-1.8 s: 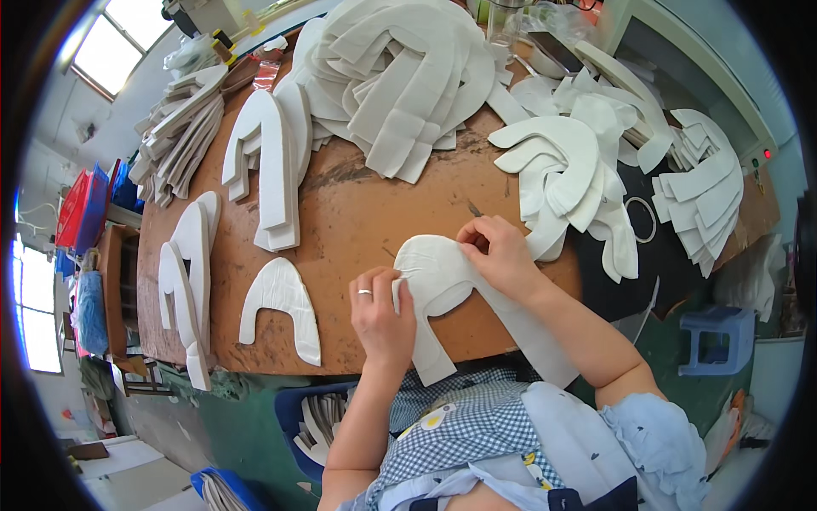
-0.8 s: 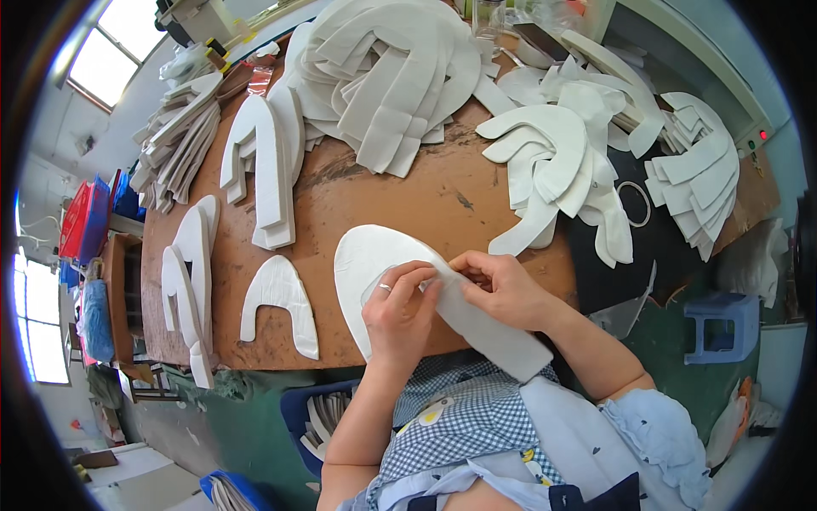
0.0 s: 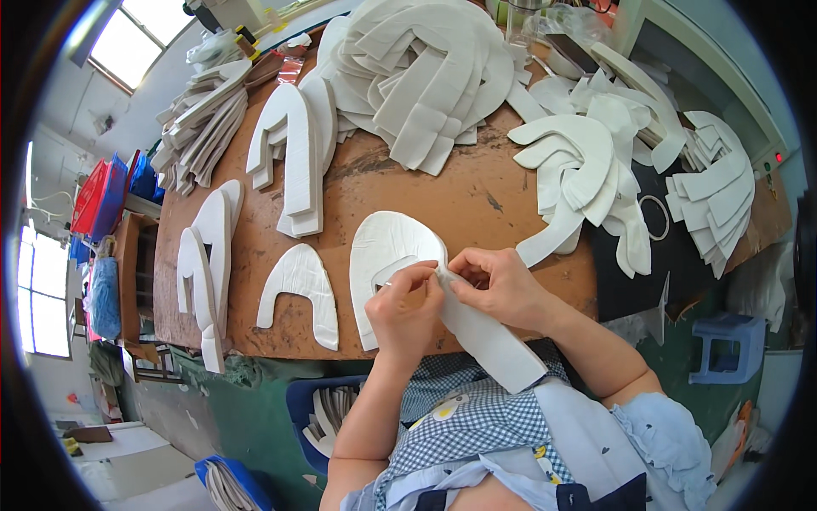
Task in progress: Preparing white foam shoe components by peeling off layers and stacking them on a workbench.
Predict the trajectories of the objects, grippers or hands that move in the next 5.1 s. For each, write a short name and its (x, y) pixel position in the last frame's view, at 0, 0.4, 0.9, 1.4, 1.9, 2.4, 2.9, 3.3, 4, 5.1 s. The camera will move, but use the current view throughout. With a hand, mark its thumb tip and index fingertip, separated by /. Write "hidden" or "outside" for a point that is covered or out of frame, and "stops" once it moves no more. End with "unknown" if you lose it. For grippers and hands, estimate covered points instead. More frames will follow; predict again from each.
long U-shaped white foam piece: (428, 253) (445, 252) (454, 173) (438, 24) (440, 33) stops
translucent U-shaped backing sheet: (393, 238) (381, 259) (318, 274) (220, 367) (463, 353) (470, 267) (559, 208) (579, 207) (495, 239) (447, 246)
long U-shaped white foam piece: (292, 115) (292, 115) (292, 115) (292, 115) (292, 115) (289, 114) (376, 140) (446, 196) (448, 256) (456, 255)
left hand: (427, 277)/(428, 271) (328, 274)/(334, 268) (211, 342)/(214, 325) (194, 371)/(194, 349) (472, 339)/(476, 335) (323, 191)/(283, 182) (387, 239)/(349, 191) (468, 263)/(439, 213) (450, 280)/(466, 250) (408, 278)/(425, 264)
right hand: (453, 286)/(450, 277) (505, 276)/(495, 264) (526, 216)/(510, 200) (448, 69)/(458, 43) (430, 290)/(420, 309) (504, 241)/(495, 236) (591, 198)/(585, 189) (598, 189)/(591, 187) (520, 217)/(502, 228) (480, 235)/(480, 233)

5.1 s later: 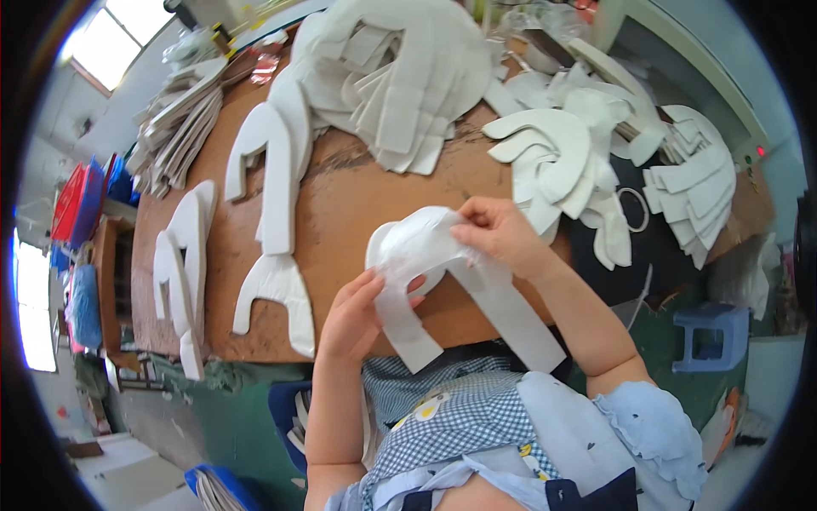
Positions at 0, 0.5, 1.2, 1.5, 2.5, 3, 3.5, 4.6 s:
translucent U-shaped backing sheet: (421, 243) (447, 264) (285, 208) (222, 236) stops
long U-shaped white foam piece: (453, 255) (453, 255) (453, 255) (453, 255) (446, 251) (437, 249) stops
short U-shaped white adhesive piece: (563, 130) (563, 130) (563, 130) (563, 130) (557, 125) (506, 111) (416, 205) (398, 245)
left hand: (382, 276)/(400, 261) (407, 304)/(411, 282) (261, 226)/(267, 222) (213, 236)/(207, 229) (388, 309)/(364, 272) (396, 296)/(375, 259) (359, 262)/(362, 249) (372, 277)/(373, 293)
right hand: (454, 231)/(454, 229) (458, 256)/(454, 252) (490, 243)/(482, 238) (515, 226)/(507, 226) (556, 153)/(579, 148) (543, 150)/(545, 137) (483, 221)/(461, 201) (419, 226)/(433, 228)

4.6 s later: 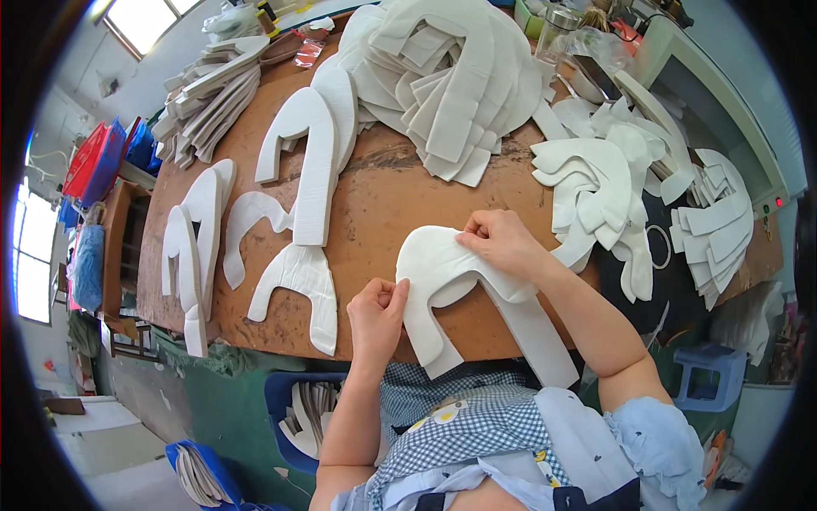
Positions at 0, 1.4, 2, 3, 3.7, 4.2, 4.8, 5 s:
short U-shaped white adhesive piece: (437, 253) (469, 248) (446, 243) (437, 249) (448, 254) (444, 246) (426, 251) (424, 253)
left hand: (405, 281)/(403, 297) (456, 286)/(452, 239) (445, 285)/(443, 245) (410, 282)/(391, 262) (502, 310)/(507, 289) (482, 294)/(486, 283) (473, 290)/(475, 289) (475, 291)/(477, 290)
right hand: (459, 237)/(470, 240) (503, 275)/(509, 257) (461, 272)/(462, 233) (465, 260)/(480, 240) (516, 301)/(520, 284) (503, 298)/(510, 267) (493, 293)/(497, 270) (494, 291)/(499, 271)

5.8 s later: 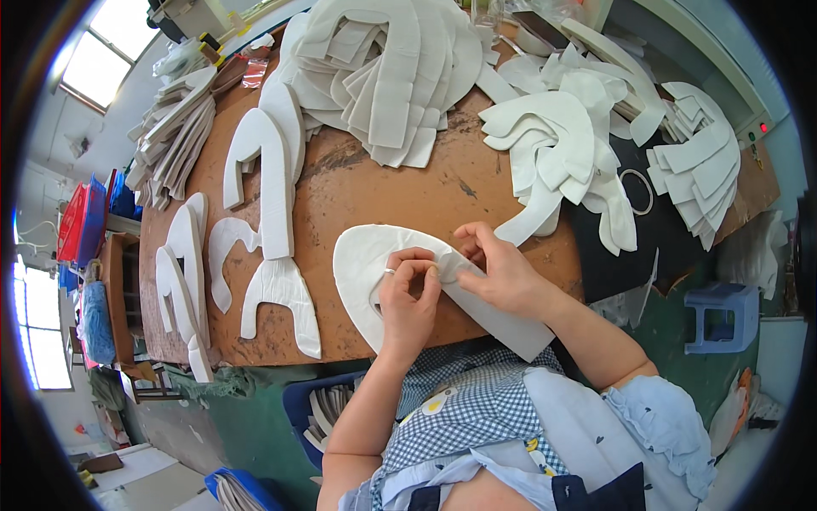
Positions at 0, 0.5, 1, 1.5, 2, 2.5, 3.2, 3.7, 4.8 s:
long U-shaped white foam piece: (414, 244) (456, 222) (443, 248) (470, 228) (452, 230) (445, 229) (464, 230) (465, 226) (439, 234)
short U-shaped white adhesive piece: (373, 247) (420, 221) (389, 239) (433, 225) (428, 226) (425, 227) (432, 227) (434, 226) (416, 233)
translucent U-shaped backing sheet: (389, 244) (437, 223) (452, 258) (189, 265) (295, 208) stops
left hand: (433, 269)/(433, 270) (236, 274)/(238, 260) (447, 264)/(444, 223) (216, 260)/(210, 250) (411, 281)/(392, 257) (410, 280)/(401, 266) (398, 300)/(397, 293) (429, 344)/(420, 327) (422, 324)/(417, 304)
right hand: (461, 273)/(461, 238) (499, 254)/(503, 222) (477, 263)/(484, 257) (502, 250)/(510, 231) (462, 238)/(458, 222) (456, 248)/(451, 243) (455, 293)/(445, 286) (451, 332)/(442, 321) (436, 250)/(419, 222)

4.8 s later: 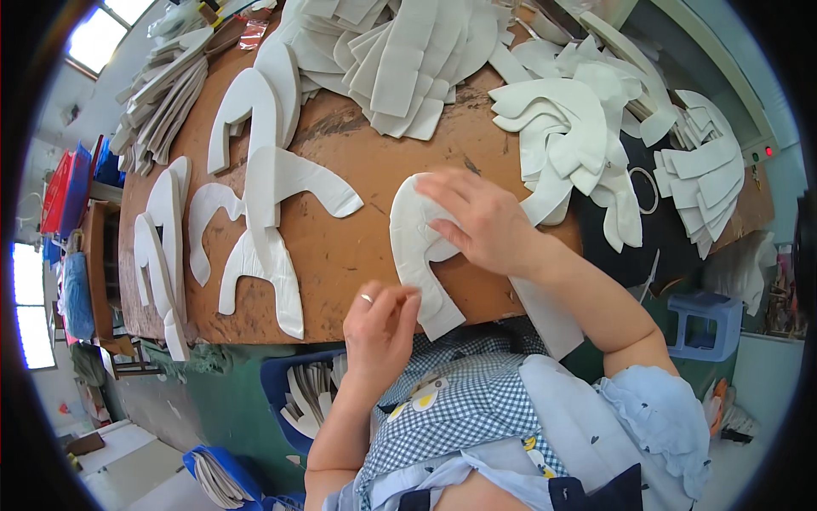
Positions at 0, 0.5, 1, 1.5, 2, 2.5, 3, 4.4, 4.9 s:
long U-shaped white foam piece: (440, 211) (469, 207) (463, 210) (454, 208) (440, 209) (453, 224) (415, 240) (438, 238) (401, 242)
short U-shaped white adhesive piece: (416, 207) (434, 202) (430, 203) (419, 201) (402, 205) (426, 216) (384, 241) (403, 244) (386, 240)
left hand: (415, 306)/(411, 284) (427, 277)/(392, 226) (505, 255)/(509, 247) (498, 247)/(498, 241) (480, 246)/(476, 242) (316, 242)/(334, 234) (444, 281)/(446, 276) (374, 272)/(355, 243) (380, 271)/(355, 245)
right hand: (436, 228)/(421, 196) (510, 246)/(518, 215) (523, 257)/(531, 241) (512, 253)/(514, 246) (498, 249)/(498, 243) (511, 249)/(514, 244) (398, 216)/(421, 232) (530, 147)/(534, 113) (436, 251)/(428, 225)

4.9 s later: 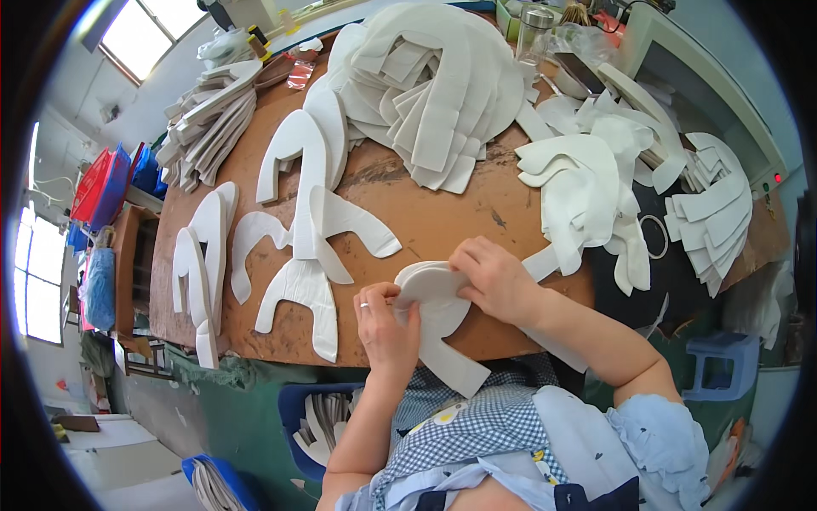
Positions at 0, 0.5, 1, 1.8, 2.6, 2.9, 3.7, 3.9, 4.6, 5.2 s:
long U-shaped white foam piece: (434, 284) (472, 296) outside (469, 46) stops
long U-shaped white foam piece: (444, 317) (428, 280) (483, 284) (483, 275) (493, 266) (472, 265) (489, 263) stops
short U-shaped white adhesive piece: (421, 281) (450, 306) hidden hidden hidden hidden hidden hidden hidden hidden
short U-shaped white adhesive piece: (590, 153) (590, 153) (590, 153) (590, 153) (557, 185) (505, 208) (471, 280) (463, 271) (458, 259) (450, 258)
left hand: (413, 309)/(394, 284) (381, 287)/(421, 298) (444, 338)/(436, 306) (435, 324)/(420, 273) (439, 314)/(432, 262) (447, 304)/(428, 255) (434, 291)/(436, 299) (434, 281)/(432, 294) (428, 264)/(419, 277) (432, 315)/(413, 298)
right hand: (465, 294)/(460, 270) (509, 270)/(498, 244) (676, 42)/(674, 40) (612, 164)/(619, 166) (543, 203)/(544, 177) (525, 217)/(504, 190) (486, 267)/(484, 270) (481, 258)/(484, 258) (465, 241)/(478, 244) (464, 252)/(477, 241)

